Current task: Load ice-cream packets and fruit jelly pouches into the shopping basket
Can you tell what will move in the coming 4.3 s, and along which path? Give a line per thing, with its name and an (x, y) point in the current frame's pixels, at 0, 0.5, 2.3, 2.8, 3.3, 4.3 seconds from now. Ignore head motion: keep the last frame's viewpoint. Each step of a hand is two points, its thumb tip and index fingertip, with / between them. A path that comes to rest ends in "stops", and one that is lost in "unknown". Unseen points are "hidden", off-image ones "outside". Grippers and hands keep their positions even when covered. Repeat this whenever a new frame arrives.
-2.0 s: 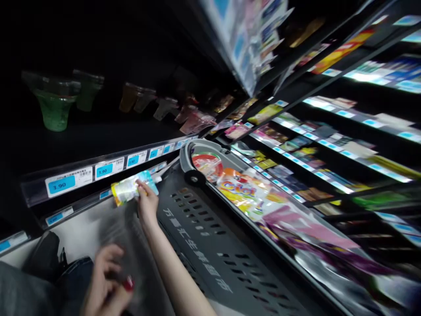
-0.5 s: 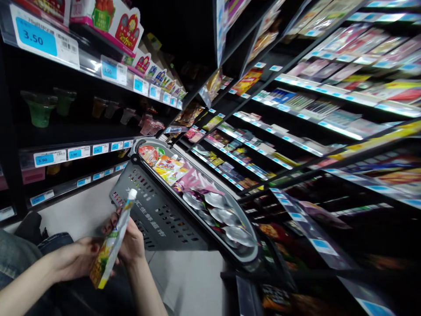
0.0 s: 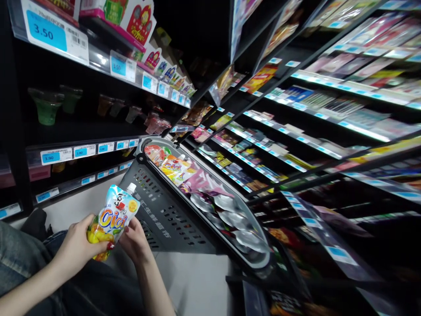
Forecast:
blue and yellow Cici jelly pouch: (112, 221) (113, 221) (182, 162) stops
blue and yellow Cici jelly pouch: hidden hidden hidden hidden (105, 174) (107, 230)
right hand: (126, 229)/(117, 210) (122, 224)/(117, 211) (113, 159)/(117, 155) unknown

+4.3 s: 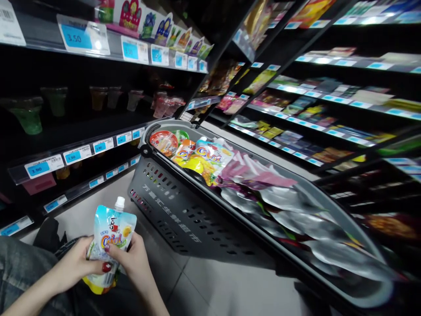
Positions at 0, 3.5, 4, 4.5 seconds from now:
blue and yellow Cici jelly pouch: (109, 246) (218, 156) stops
green jelly cup: (28, 115) (28, 115) (42, 116) (55, 117)
left hand: (109, 265)/(114, 251) (79, 110)/(47, 87) unknown

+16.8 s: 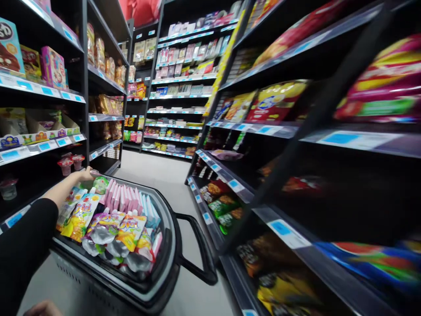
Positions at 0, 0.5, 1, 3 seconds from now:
grey shopping basket: (112, 241) (112, 241) (96, 238) (127, 210)

